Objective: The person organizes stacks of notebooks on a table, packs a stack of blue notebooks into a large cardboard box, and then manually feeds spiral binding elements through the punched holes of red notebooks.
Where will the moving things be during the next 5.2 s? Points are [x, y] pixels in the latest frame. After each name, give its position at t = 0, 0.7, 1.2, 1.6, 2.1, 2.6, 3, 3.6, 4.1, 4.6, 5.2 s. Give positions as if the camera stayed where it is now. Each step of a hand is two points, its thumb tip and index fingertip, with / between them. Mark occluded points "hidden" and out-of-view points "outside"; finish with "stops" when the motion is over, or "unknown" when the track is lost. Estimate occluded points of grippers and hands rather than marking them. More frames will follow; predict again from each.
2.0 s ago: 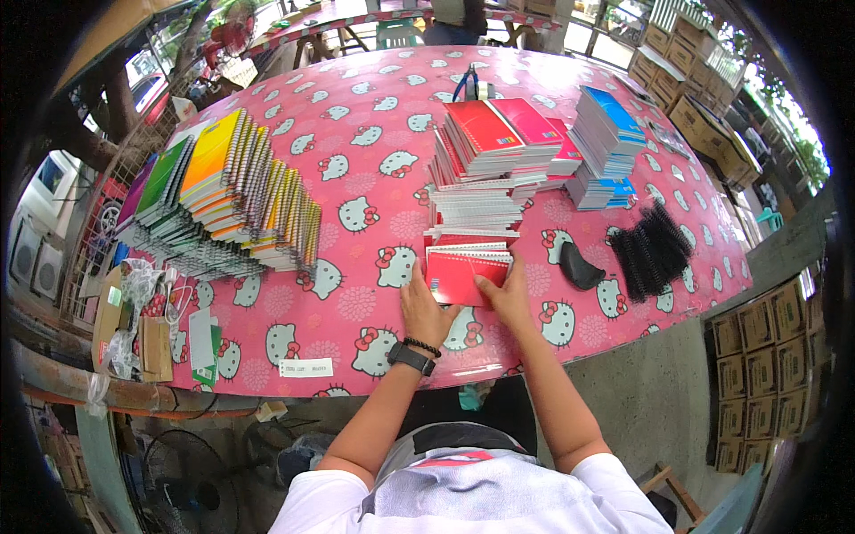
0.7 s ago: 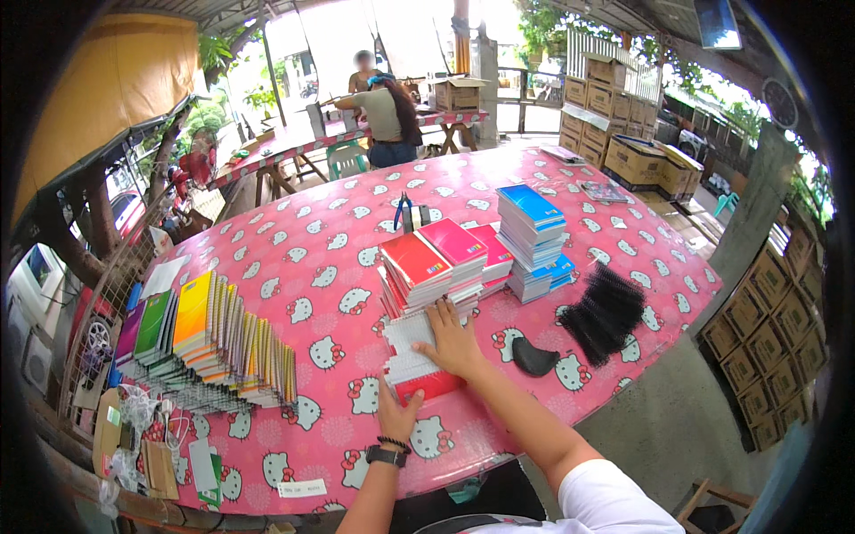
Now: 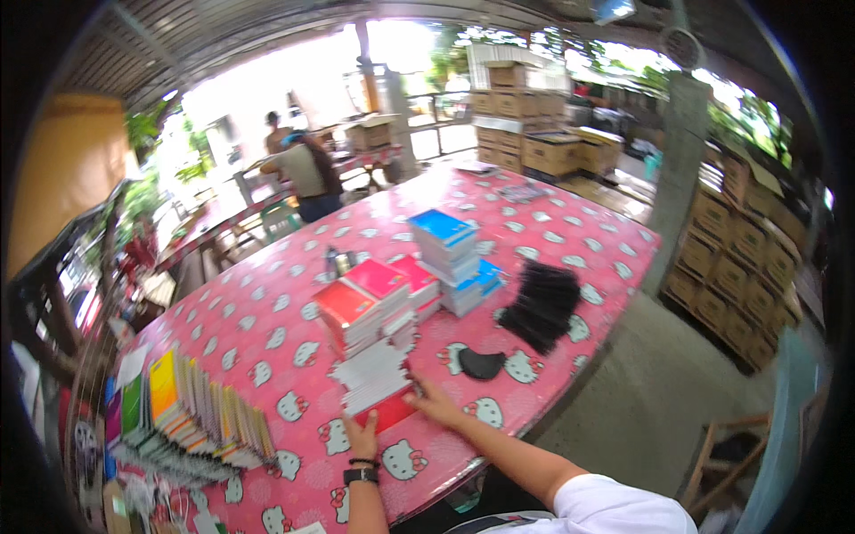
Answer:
small red notebook: [387, 411] [403, 423] [401, 462] [396, 435] [389, 456] [406, 455] [404, 459] [409, 459] [410, 458] [417, 451] [414, 451]
pile of black spiral coils: [540, 306] [540, 306] [540, 306] [540, 306] [540, 306] [540, 306] [540, 306] [545, 302] [528, 332] [532, 347] [506, 353]
left hand: [375, 411]/[344, 403] [377, 446]/[336, 431] [396, 470]/[384, 463] [386, 446]/[376, 441] [392, 463]/[362, 449] [401, 459]/[405, 446] [404, 463]/[410, 451] [414, 463]/[415, 455] [416, 465]/[419, 455] [420, 456]/[425, 448] [425, 454]/[431, 442]
right hand: [404, 393]/[412, 367] [431, 416]/[435, 407] [414, 444]/[413, 433] [426, 390]/[428, 374] [413, 437]/[411, 436] [442, 398]/[440, 393] [491, 330]/[494, 316] [501, 331]/[526, 300] [525, 277]/[537, 268] [536, 281]/[549, 286] [517, 299]/[521, 295]

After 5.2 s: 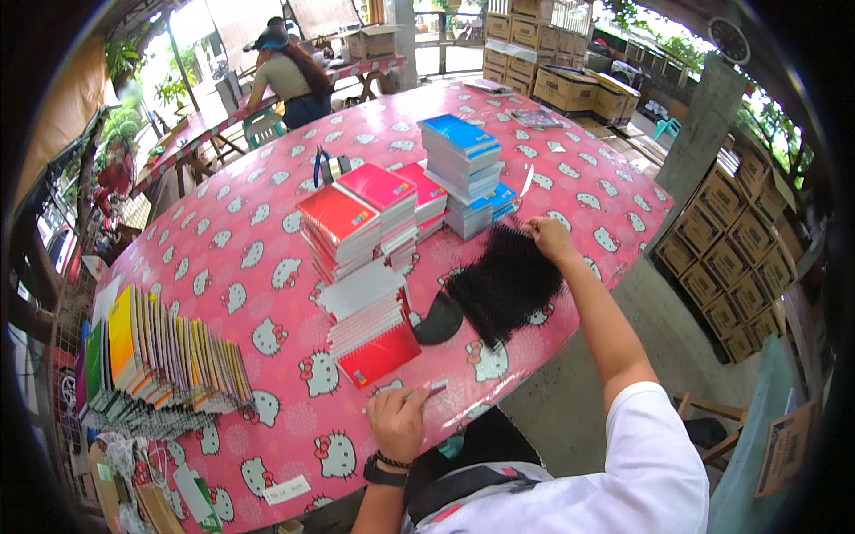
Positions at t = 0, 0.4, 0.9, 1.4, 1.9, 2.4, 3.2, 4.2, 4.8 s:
small red notebook: [407, 398] [399, 411] [403, 411] [402, 415] [412, 410] [397, 411] [393, 408] [388, 417] [399, 414]
small red notebook: [379, 356] [379, 356] [379, 356] [379, 356] [379, 356] [379, 356] [381, 387] [386, 385] [393, 382]
black rubber pad: [440, 322] [440, 322] [440, 322] [440, 322] [440, 322] [443, 314] [435, 338] stops
black spiral coil: hidden hidden [461, 384] [456, 390] [464, 388] [472, 407] hidden hidden hidden
white and green cards: [195, 497] [195, 497] [195, 497] [195, 497] [195, 497] [195, 497] [195, 497] [217, 507] [135, 501]
left hand: [419, 402]/[427, 389] [419, 412]/[418, 402] [421, 410]/[416, 401] [423, 413]/[416, 406] [440, 411]/[430, 399] [453, 405]/[443, 400] [389, 378]/[381, 365] [209, 504]/[189, 502] [129, 503]/[124, 493]
right hand: [527, 228]/[530, 224] [494, 302]/[482, 287] [463, 391]/[449, 383] [460, 389]/[450, 387] [466, 391]/[450, 370] [438, 327]/[441, 285] [444, 393]/[432, 375] [422, 414]/[419, 380] [434, 415]/[427, 380]

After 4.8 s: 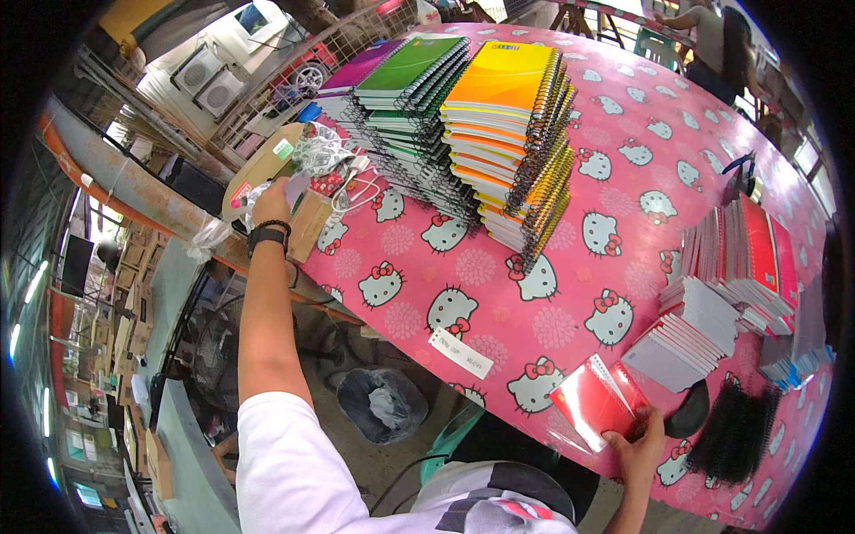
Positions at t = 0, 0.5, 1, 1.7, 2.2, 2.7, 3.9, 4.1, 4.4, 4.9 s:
small red notebook: [594, 406] [593, 407] [595, 406] [595, 405] [615, 409] [603, 419] [585, 433] [578, 430] [578, 432] [598, 420]
small red notebook: [628, 387] [630, 389] [631, 387] [629, 388] [629, 405] [629, 405] [629, 405] [629, 405] [618, 387] [651, 367]
black rubber pad: [688, 411] [688, 411] [688, 411] [688, 411] [688, 411] [688, 411] [656, 429] [665, 419] stops
black spiral coil: hidden hidden hidden hidden hidden [658, 471] [617, 481] [608, 475] [612, 466] hidden
white and green cards: [291, 195] [302, 212] [313, 228] hidden hidden hidden hidden hidden hidden hidden
left hand: [282, 192]/[287, 181] [305, 207]/[295, 189] [310, 237]/[308, 210] [310, 217]/[294, 192] [595, 404]/[604, 380] [601, 423]/[606, 406] [585, 446]/[594, 444] [581, 445]/[588, 442] [581, 439]/[590, 436] [607, 436]/[611, 432]
right hand: [607, 440]/[640, 416] [607, 440]/[642, 417] [609, 439]/[642, 417] [609, 435]/[640, 414] [632, 435]/[644, 427] [617, 441]/[632, 420] [645, 458]/[669, 424] [655, 436]/[684, 411] [622, 405]/[645, 376] [669, 365]/[686, 353]

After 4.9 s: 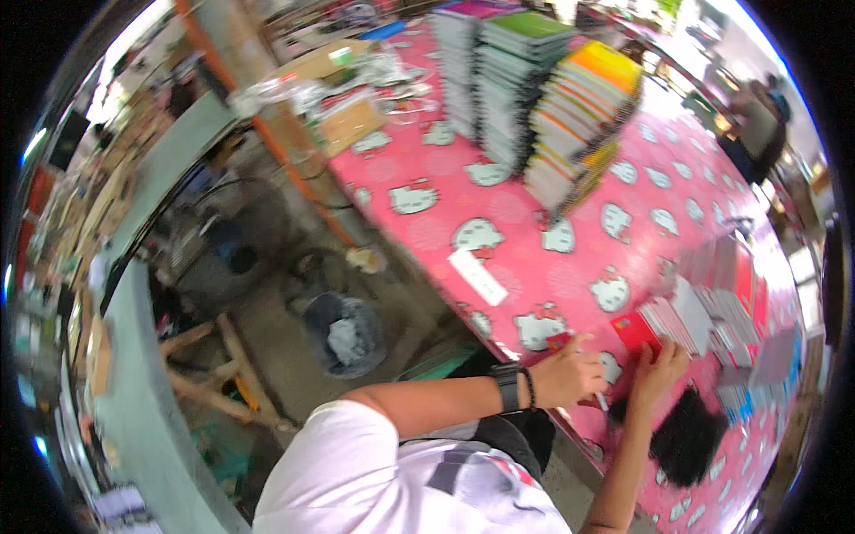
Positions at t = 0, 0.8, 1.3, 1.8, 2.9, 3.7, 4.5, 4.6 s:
small red notebook: [581, 374] [617, 356] [624, 355] [616, 376] [601, 391] [652, 400] [641, 391] [639, 390]
black rubber pad: [619, 411] [612, 374] [639, 367] [609, 414] [607, 387] [640, 386] stops
black spiral coil: hidden hidden hidden [625, 406] [611, 413] [657, 395] [643, 381] [641, 379]
left hand: [587, 391]/[591, 388] [581, 367]/[587, 365] [585, 363]/[591, 357] [571, 384]/[595, 373] [569, 384]/[574, 359] [602, 388]/[605, 376] [609, 380]/[607, 368] [612, 380]/[610, 368]
right hand: [644, 345]/[661, 337] [587, 391]/[628, 369] [638, 375]/[633, 365] [608, 417]/[612, 398] [606, 390]/[607, 373] [609, 392]/[626, 380] [619, 384]/[626, 378] [620, 385]/[627, 377]

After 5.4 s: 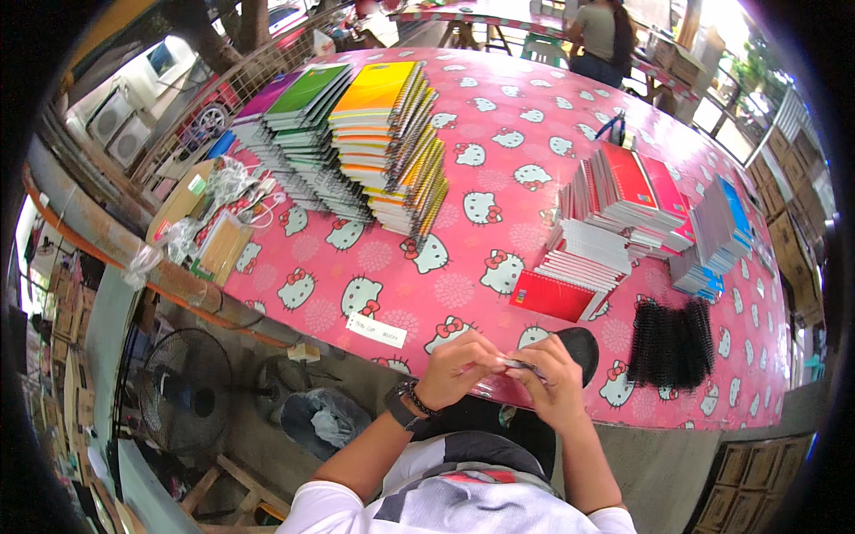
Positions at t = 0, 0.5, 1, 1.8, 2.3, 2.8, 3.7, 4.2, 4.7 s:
small red notebook: [510, 371] [284, 265] stops
small red notebook: [552, 296] [552, 296] [552, 296] [559, 341] [530, 356] [540, 355] [546, 359] [550, 357] [532, 358]
black rubber pad: [578, 351] [561, 352] [571, 367] [614, 350] [614, 350] [614, 350] [614, 350] [614, 350] [597, 353]
black spiral coil: [518, 364] [303, 274] [296, 266] stops
left hand: [499, 367]/[496, 363] [257, 278]/[250, 280] [308, 279]/[290, 271] [533, 340]/[540, 332] [503, 358]/[511, 326] [524, 364]/[537, 355] [540, 367]/[547, 359] [544, 370]/[552, 357] [551, 390]/[556, 375]
right hand: [513, 374]/[515, 356] [547, 368]/[564, 329] [576, 371]/[582, 355] [562, 361]/[576, 344] [526, 363]/[533, 349] [670, 292]/[672, 295] [573, 385]/[575, 372] [574, 383]/[575, 363] [589, 371]/[589, 351]

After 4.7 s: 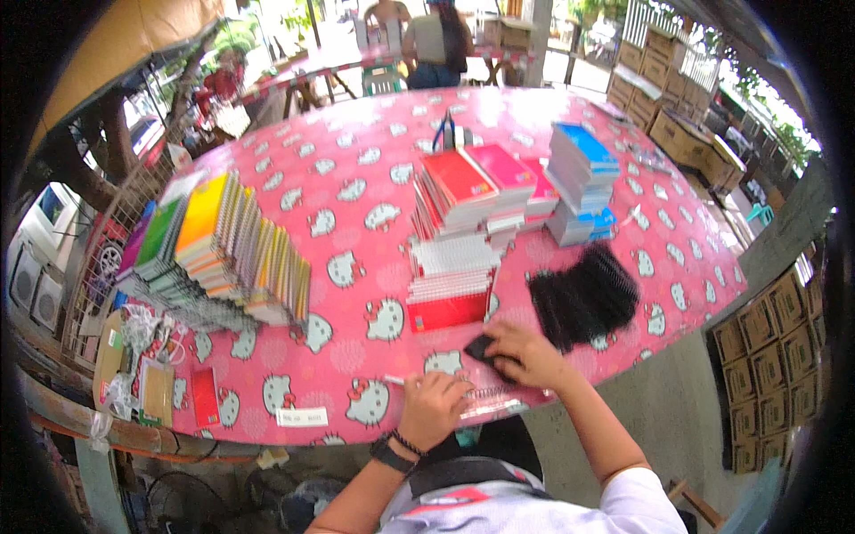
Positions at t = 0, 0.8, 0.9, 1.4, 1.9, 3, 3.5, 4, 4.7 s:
small red notebook: [427, 388] [431, 388] [424, 392] [426, 390] [429, 390] [438, 394] [446, 397] [447, 395] [442, 388]
black rubber pad: [489, 354] [492, 390] [477, 393] [469, 384] [470, 376] [468, 380] [454, 377] [442, 381] [452, 343]
black spiral coil: [497, 392] [496, 406] [483, 411] [489, 407] [497, 405] [469, 403] [479, 410] [477, 405] [443, 375]
left hand: [472, 402]/[469, 387] [447, 399]/[439, 389] [444, 403]/[435, 395] [446, 403]/[437, 393] [446, 399]/[438, 389] [426, 392]/[412, 373] [431, 394]/[416, 377] [433, 396]/[419, 380] [430, 383]/[427, 375]
right hand: [502, 367]/[492, 350] [516, 394]/[488, 386] [489, 400]/[473, 387] [481, 399]/[463, 386] [475, 385]/[471, 370] [483, 388]/[466, 375] [464, 390]/[458, 370] [462, 391]/[447, 377] [442, 390]/[439, 366]

